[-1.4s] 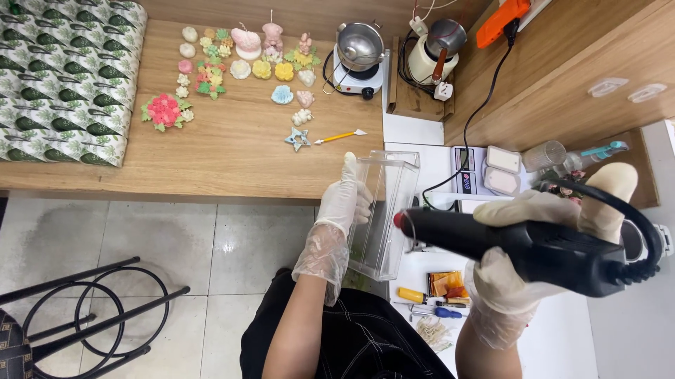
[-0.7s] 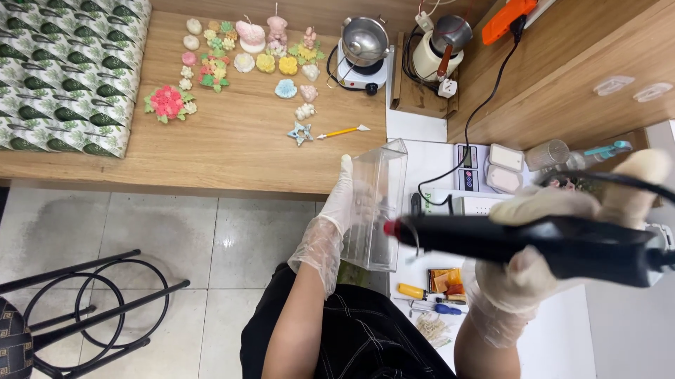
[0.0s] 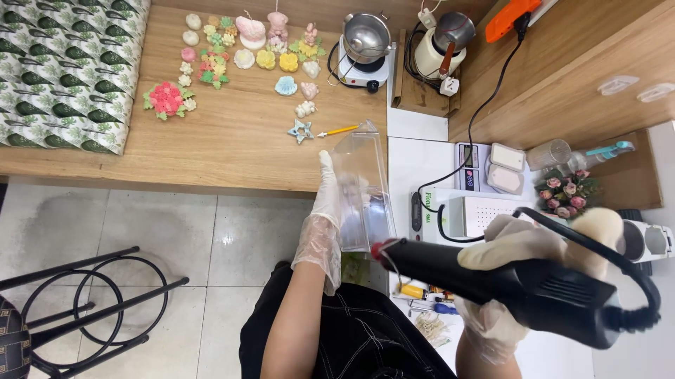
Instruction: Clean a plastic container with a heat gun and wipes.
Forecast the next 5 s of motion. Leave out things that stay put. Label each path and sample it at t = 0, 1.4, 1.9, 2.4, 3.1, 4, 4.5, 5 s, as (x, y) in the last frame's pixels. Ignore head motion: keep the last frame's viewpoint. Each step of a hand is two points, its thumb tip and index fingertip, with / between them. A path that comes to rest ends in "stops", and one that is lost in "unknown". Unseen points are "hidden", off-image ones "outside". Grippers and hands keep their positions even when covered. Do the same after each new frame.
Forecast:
clear plastic container: (361, 192) (345, 173) (358, 188) (370, 207) (379, 231) (378, 228) (377, 230) (373, 233)
black heat gun with red nozzle: (496, 282) (535, 264) (544, 282) (533, 317) (555, 241) (566, 228) (577, 225) (443, 181)
left hand: (318, 152)/(358, 182) (281, 167)/(335, 166) (304, 149)/(355, 174) (331, 152)/(373, 191) (346, 164)/(380, 201) (346, 162)/(377, 201) (347, 163)/(380, 208) (347, 163)/(385, 211)
right hand: (486, 294)/(575, 224) (556, 285)/(662, 269) (580, 299)/(629, 237) (550, 339)/(559, 289) (584, 243)/(596, 190) (574, 270)/(610, 217) (607, 244)/(606, 203) (504, 148)/(473, 158)

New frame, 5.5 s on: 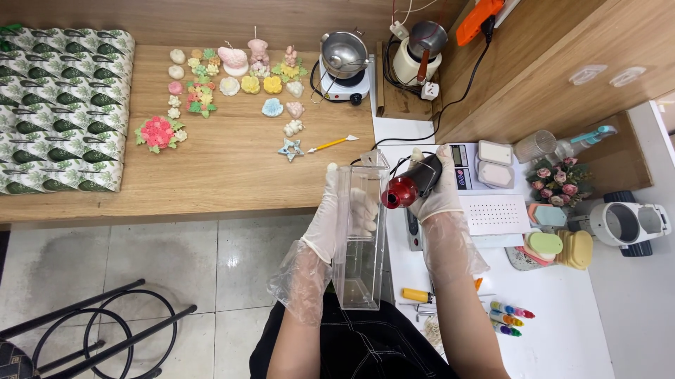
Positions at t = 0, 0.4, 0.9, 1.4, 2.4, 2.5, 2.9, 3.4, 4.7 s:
clear plastic container: (360, 232) (360, 230) (359, 230) (352, 216) (350, 197) (350, 197) (328, 206) (326, 222) (340, 221)
black heat gun with red nozzle: (415, 182) (412, 185) (408, 197) (405, 214) (402, 228) (402, 227) (453, 224) (479, 225) (506, 213)
left hand: (324, 169)/(367, 210) (322, 170)/(366, 210) (321, 169)/(365, 210) (314, 164)/(356, 201) (317, 152)/(356, 183) (316, 152)/(356, 185) (302, 162)/(343, 187) (306, 176)/(343, 206) (326, 172)/(356, 201)
right hand: (448, 144)/(429, 152) (444, 146)/(428, 148) (437, 154)/(414, 159) (436, 169)/(427, 172) (439, 189)/(420, 191) (438, 187)/(420, 189) (495, 182)/(478, 176) (451, 200)/(512, 155) (464, 231)/(447, 196)

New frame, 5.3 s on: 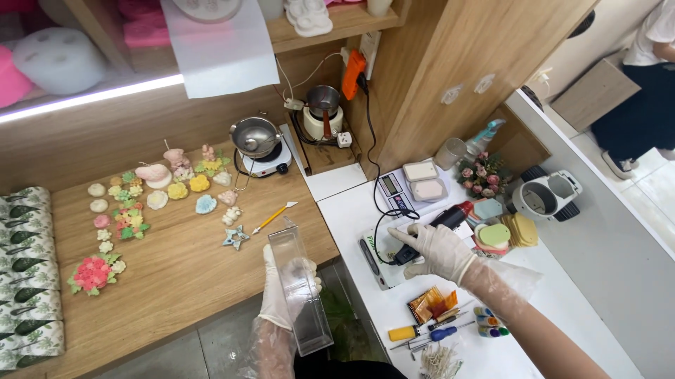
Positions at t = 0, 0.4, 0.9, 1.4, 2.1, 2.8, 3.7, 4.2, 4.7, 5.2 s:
clear plastic container: (299, 288) (299, 287) (301, 289) (292, 289) (307, 297) (298, 285) (299, 281) (278, 272) (274, 274) (264, 258)
crumpled white wipe: hidden (383, 245) (333, 255) (266, 270) (288, 249) (272, 241) (284, 308) (275, 337) (264, 303) (264, 302)
left hand: (261, 249)/(303, 268) (254, 251)/(299, 269) (244, 258)/(292, 269) (236, 258)/(285, 255) (260, 246)/(305, 263) (241, 248)/(287, 256) (242, 248)/(290, 258) (226, 245)/(275, 251) (214, 246)/(267, 247) (220, 248)/(236, 231)
right hand: (407, 276)/(388, 227) (389, 260)/(378, 228) (332, 265)/(324, 249) (288, 275)/(259, 265) (322, 260)/(282, 253) (304, 252)/(264, 242) (317, 311)/(276, 301) (315, 325)/(267, 322) (314, 306)/(259, 301) (312, 300)/(260, 301)

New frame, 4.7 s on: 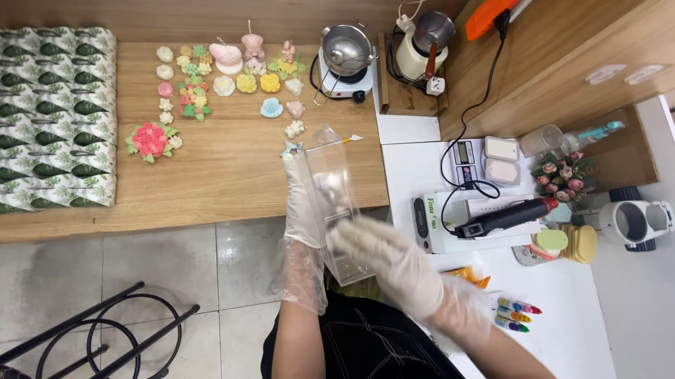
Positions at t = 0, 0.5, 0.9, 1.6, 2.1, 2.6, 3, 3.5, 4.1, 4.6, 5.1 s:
clear plastic container: (337, 208) (325, 189) (308, 185) (303, 186) (328, 200) (325, 196) (350, 226) (351, 234) (347, 228) (324, 172) (371, 153)
crumpled white wipe: (339, 238) (337, 236) (386, 238) (384, 218) (393, 280) (374, 234) (352, 208) (354, 241) (342, 181) (369, 231) (444, 205)
left hand: (286, 160)/(335, 179) (283, 163)/(306, 152) (256, 154)/(309, 167) (226, 172)/(289, 169) (245, 190)/(294, 160) (244, 182)/(305, 177) (290, 164)/(349, 176) (304, 170)/(343, 197) (304, 162)/(351, 181) (261, 152)/(312, 156) (283, 138)/(335, 162)
right hand: (385, 257)/(339, 236) (383, 250)/(338, 235) (413, 257)/(395, 247) (401, 241)/(396, 220) (375, 275)/(384, 198) (392, 237)/(389, 221) (353, 222)/(358, 203) (359, 257)/(352, 241) (355, 207)/(344, 189) (343, 281)/(370, 229) (418, 217)/(445, 191)

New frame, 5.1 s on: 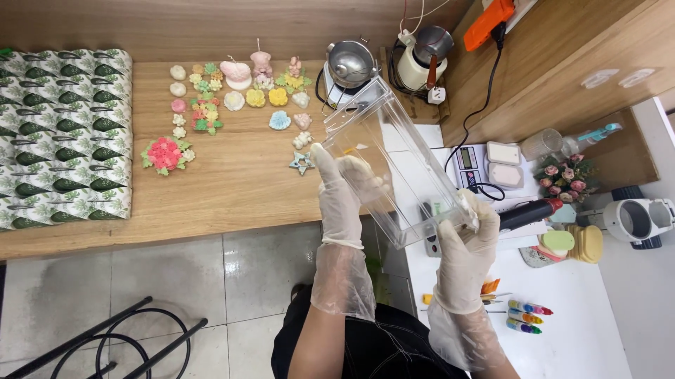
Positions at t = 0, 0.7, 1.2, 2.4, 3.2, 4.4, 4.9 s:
clear plastic container: (395, 163) (394, 179) (421, 202) (419, 204) (408, 212) (361, 193) (374, 198)
black heat gun with red nozzle: (517, 217) (517, 217) (517, 217) (517, 217) (517, 217) (511, 222) (549, 185)
crumpled white wipe: (467, 211) (479, 231) (413, 266) (465, 233) (475, 237) hidden hidden
left hand: (314, 151)/(361, 173) (316, 175)/(365, 161) (375, 183)/(379, 182) (340, 197)/(328, 171) (355, 179)/(360, 189) (343, 191)/(359, 201) (350, 190)/(371, 201)
right hand: (442, 223)/(468, 197) (445, 235)/(473, 225) (402, 287)/(398, 248) (484, 212)/(452, 209) (499, 214)/(474, 210) (476, 243)/(473, 208) (515, 178)/(589, 143)

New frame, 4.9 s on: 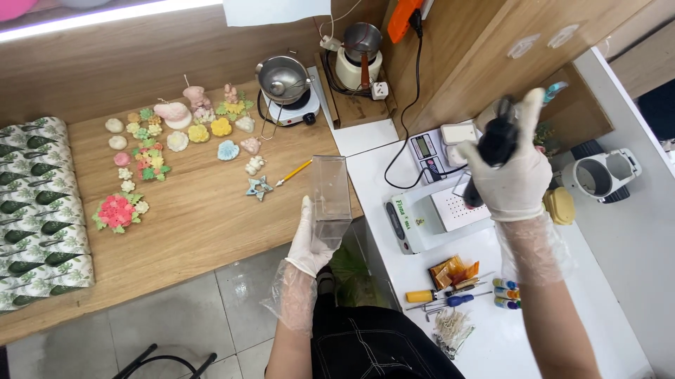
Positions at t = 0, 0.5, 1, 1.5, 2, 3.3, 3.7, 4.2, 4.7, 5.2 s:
clear plastic container: (331, 200) (328, 204) (320, 207) (352, 207) (356, 216) (350, 232) (345, 217) (353, 218) (373, 224) (377, 229)
black heat gun with red nozzle: (490, 153) (507, 149) (480, 159) (522, 176) (521, 205) (516, 282) (506, 301) (477, 262) (547, 250) (559, 245)
left hand: (305, 198)/(331, 203) (302, 207)/(327, 210) (301, 211)/(320, 217) (310, 202)/(341, 219) (312, 206)/(345, 226) (307, 205)/(333, 236) (304, 194)/(330, 226) (322, 179)/(335, 215) (343, 180)/(357, 214) (346, 191)/(363, 222)
right hand: (454, 154)/(508, 107) (531, 116)/(607, 95) (469, 138)/(532, 113) (586, 159)/(608, 134) (610, 207)/(607, 150) (570, 332)/(599, 235) (546, 360)/(596, 274) (485, 285)/(570, 261) (586, 269)/(611, 233) (622, 281)/(617, 243)

